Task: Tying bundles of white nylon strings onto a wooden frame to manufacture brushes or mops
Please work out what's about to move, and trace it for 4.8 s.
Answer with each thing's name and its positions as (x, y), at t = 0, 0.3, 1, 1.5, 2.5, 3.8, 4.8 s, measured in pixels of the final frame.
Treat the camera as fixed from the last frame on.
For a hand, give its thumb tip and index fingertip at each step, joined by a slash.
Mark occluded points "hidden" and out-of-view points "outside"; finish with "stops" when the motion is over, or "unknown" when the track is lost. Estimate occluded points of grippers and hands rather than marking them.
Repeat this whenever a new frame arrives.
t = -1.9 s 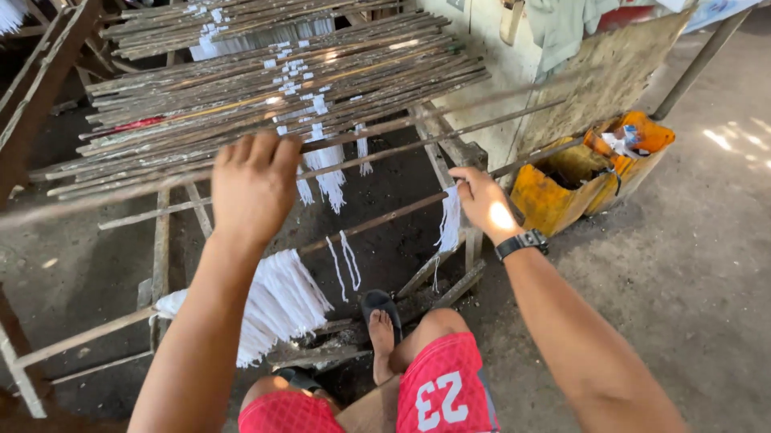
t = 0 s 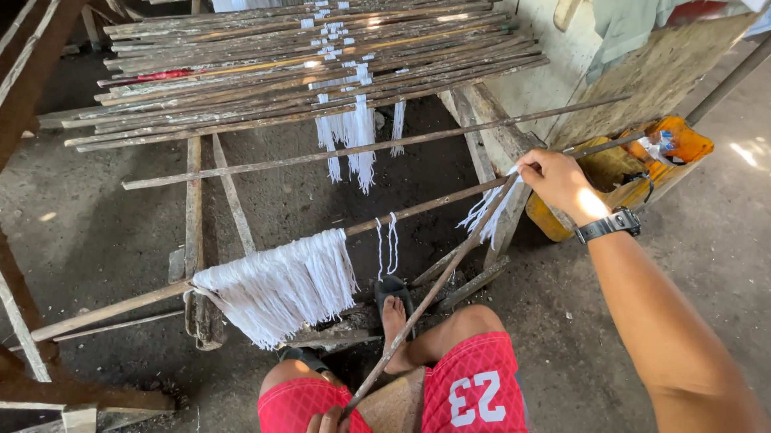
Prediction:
thin wooden stick: (416, 315) (411, 322) (453, 306) (517, 286) (503, 258) (383, 108) (372, 103)
small bundle of white strings: (492, 208) (488, 213) (476, 232) (574, 201) (649, 160) (337, 161) (360, 145)
right hand: (525, 170)/(519, 167) (518, 170)/(512, 177) (506, 174)/(501, 191) (623, 114)/(612, 127) outside/(768, 55) (418, 115)/(427, 119) (405, 113)/(410, 107)

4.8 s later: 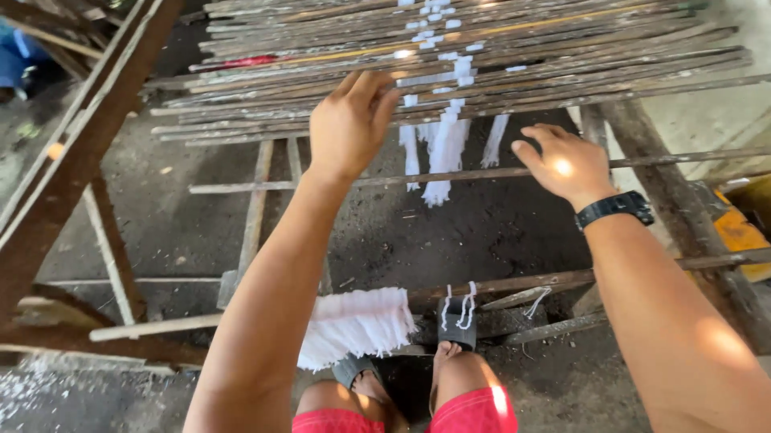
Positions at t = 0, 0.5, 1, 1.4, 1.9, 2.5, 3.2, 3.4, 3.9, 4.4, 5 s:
pair of white strings: (459, 307) (459, 307) (458, 315) (493, 331) (508, 357) stops
thin bunch of white strings: hidden hidden hidden hidden (404, 343) (469, 354) (463, 329) (470, 334) (469, 322) (470, 345) (455, 343)
left hand: (399, 102)/(392, 88) (371, 286)/(359, 295) (375, 289)/(362, 290) (378, 296)/(363, 295) (377, 296)/(363, 296) (429, 384)/(430, 347) (436, 380)/(441, 380) (454, 389)/(453, 379) (457, 338)/(460, 337) (427, 351)/(435, 352) (426, 373)/(429, 381)
right hand: (517, 145)/(525, 132) (709, 268)/(670, 229) (437, 337)/(458, 329) (514, 318)/(511, 312) (403, 329)/(405, 322) (468, 350)/(466, 337) (490, 357)/(486, 351) (495, 355)/(490, 353) (481, 340)/(482, 328) (494, 319)/(494, 319) (433, 366)/(434, 359)

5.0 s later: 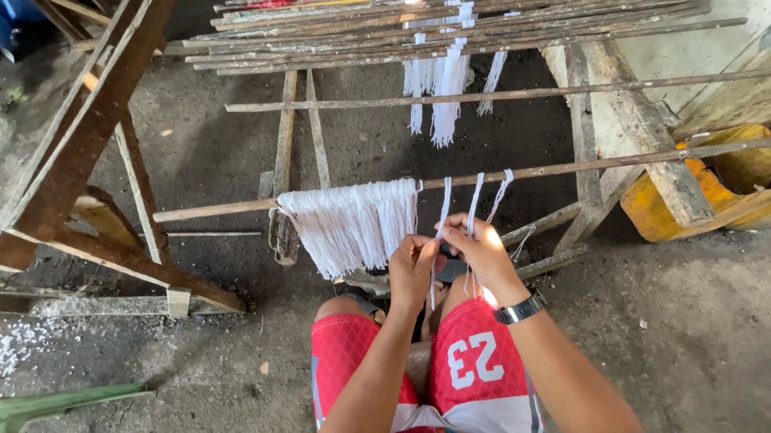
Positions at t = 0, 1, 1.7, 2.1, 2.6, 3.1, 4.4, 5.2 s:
left hand: (434, 240)/(436, 247) (433, 212)/(440, 215) (437, 268)/(432, 269) (444, 255)/(441, 251) (428, 274)/(420, 278) (424, 252)/(430, 242) (440, 261)/(440, 256) (417, 297)/(417, 305)
right hand: (440, 232)/(440, 229) (457, 218)/(455, 219) (433, 215)/(433, 213) (432, 218)/(433, 216) (429, 215)/(430, 215) (448, 226)/(444, 222) (449, 249)/(445, 235) (452, 244)/(443, 243)

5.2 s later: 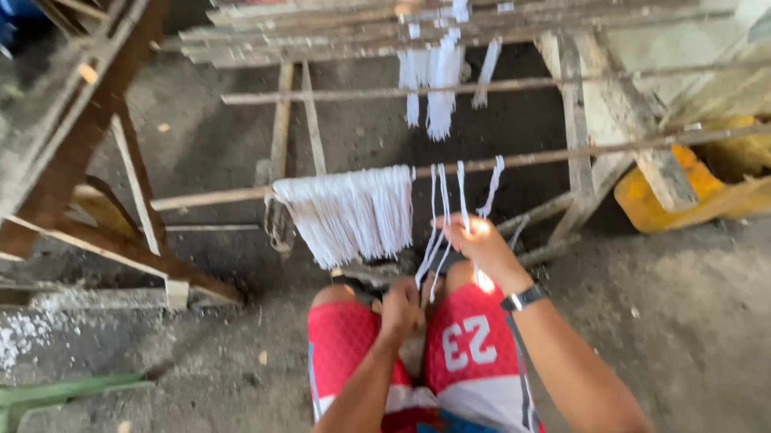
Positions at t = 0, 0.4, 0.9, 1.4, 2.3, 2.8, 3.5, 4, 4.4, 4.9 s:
thin bunch of white strings: (445, 210) (448, 203) (462, 206) (460, 204) (464, 200) (458, 197) (462, 192) (457, 191) (458, 201) (457, 201)
left hand: (413, 283)/(413, 292) (427, 216)/(425, 204) (467, 244)/(463, 243) (453, 244)/(453, 244) (449, 214)/(450, 216) (442, 221)/(448, 226) (456, 214)/(458, 213) (445, 215)/(454, 215) (455, 244)/(455, 245) (426, 236)/(434, 243)
right hand: (446, 228)/(437, 228) (460, 223)/(456, 205) (467, 229)/(462, 224) (466, 230)/(466, 224) (464, 230)/(466, 228) (496, 209)/(497, 199) (456, 229)/(461, 227) (490, 202)/(485, 202) (451, 226)/(453, 223) (474, 225)/(472, 222)

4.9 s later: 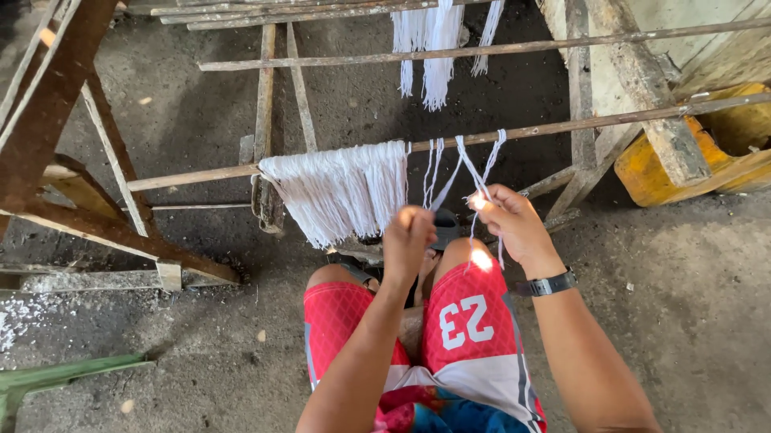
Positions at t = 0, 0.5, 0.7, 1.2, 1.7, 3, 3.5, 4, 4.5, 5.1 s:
left hand: (423, 216)/(431, 223) (433, 186)/(444, 184) (441, 213)/(446, 216) (444, 244)/(442, 252) (468, 211)/(469, 202) (451, 216)/(453, 213) (434, 225)/(441, 228) (442, 276)/(439, 276) (443, 233)/(447, 232) (434, 225)/(442, 220)
right hand: (474, 204)/(471, 201) (475, 205)/(470, 208) (491, 195)/(485, 200) (490, 198)/(488, 195) (494, 201)/(481, 200) (469, 202)/(461, 203) (453, 211)/(452, 207) (455, 214)/(454, 210) (453, 216)/(456, 215) (453, 225)/(458, 227)

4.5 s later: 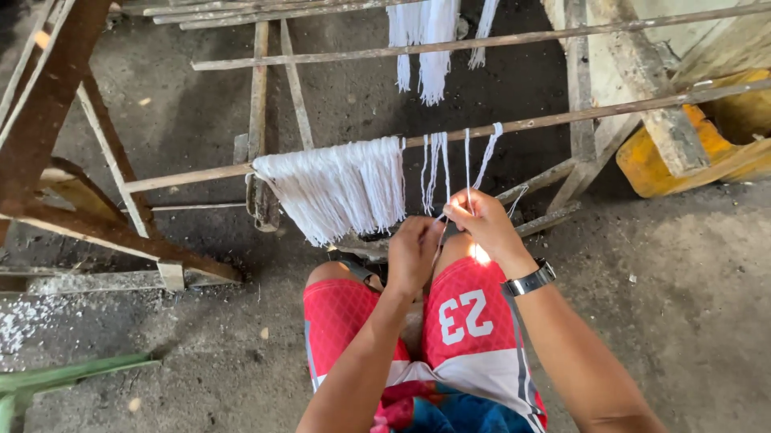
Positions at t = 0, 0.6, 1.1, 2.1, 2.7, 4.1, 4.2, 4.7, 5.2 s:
thin bunch of white strings: (446, 176) (445, 175) (444, 173) (444, 158) (445, 163) (435, 156) stops
left hand: (438, 227)/(442, 226) (428, 220)/(437, 214) (442, 232)/(446, 218) (426, 177)/(437, 177) (437, 188)/(448, 186) (429, 178)/(439, 184) (424, 178)/(435, 182) (428, 176)/(436, 177) (434, 180)/(436, 180)
right hand: (447, 210)/(450, 209) (446, 219)/(451, 221) (446, 221)/(449, 220) (461, 198)/(462, 195) (455, 202)/(450, 199) (454, 166)/(441, 164) (456, 172)/(444, 168) (506, 157)/(503, 132) (460, 165)/(452, 161)

